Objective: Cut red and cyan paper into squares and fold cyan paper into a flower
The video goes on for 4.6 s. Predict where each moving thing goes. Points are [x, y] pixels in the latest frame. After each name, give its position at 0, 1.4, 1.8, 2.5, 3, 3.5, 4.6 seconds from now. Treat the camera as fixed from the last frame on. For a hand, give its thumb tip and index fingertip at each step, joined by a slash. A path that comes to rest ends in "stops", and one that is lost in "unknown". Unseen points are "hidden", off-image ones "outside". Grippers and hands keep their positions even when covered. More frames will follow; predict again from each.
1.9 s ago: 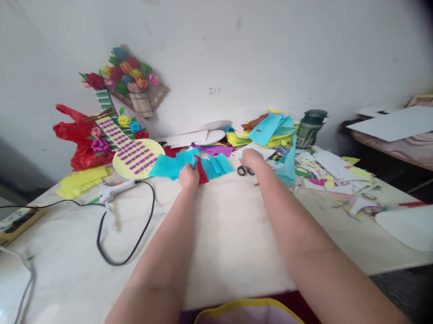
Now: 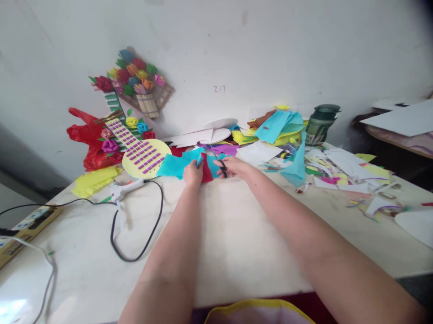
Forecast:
black-handled scissors: [221, 165] [213, 169] [213, 169] [223, 168] [230, 175] [219, 172] [218, 171]
red paper square: [205, 168] [203, 169] [202, 168] [199, 165] [194, 162] stops
left hand: [202, 162]/[200, 166] [201, 163]/[198, 168] [206, 169]/[199, 169] [203, 166]/[196, 163] [201, 161]/[192, 160] stops
right hand: [213, 161]/[218, 165] [206, 161]/[210, 167] [206, 162]/[210, 167] [213, 162]/[220, 166] [229, 175]/[229, 183] [217, 168]/[218, 178] [212, 167]/[215, 176]

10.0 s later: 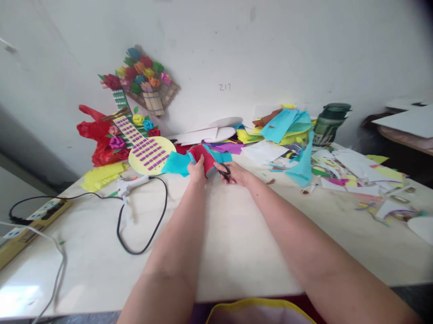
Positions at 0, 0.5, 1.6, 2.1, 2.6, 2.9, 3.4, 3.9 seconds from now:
right hand: [214, 163]/[218, 171] [216, 161]/[219, 170] [213, 169]/[218, 160] [214, 163]/[219, 171] stops

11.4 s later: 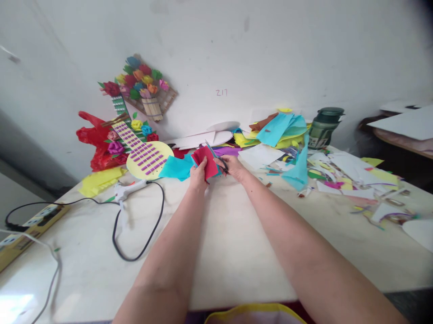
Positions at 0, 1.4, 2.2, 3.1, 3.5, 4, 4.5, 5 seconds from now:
black-handled scissors: [219, 160] [218, 159] hidden [227, 176] stops
folded cyan paper: [212, 153] [213, 152] hidden hidden hidden hidden hidden [201, 152]

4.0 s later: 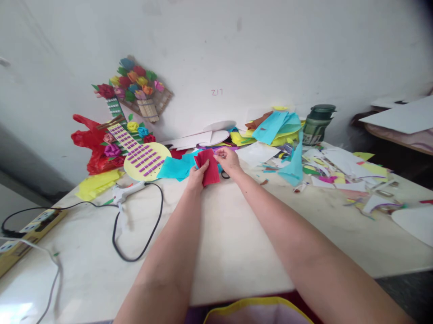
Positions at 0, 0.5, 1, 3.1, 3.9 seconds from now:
folded cyan paper: hidden hidden [198, 152] [174, 168] [173, 171]
left hand: [211, 161]/[209, 160] [211, 161]/[210, 161] [208, 161]/[208, 160] [173, 166]/[176, 168] [206, 161]/[205, 165]
right hand: [214, 156]/[215, 153] [214, 156]/[215, 155] [217, 156]/[219, 159] [220, 163]/[222, 163] [214, 162]/[214, 160]

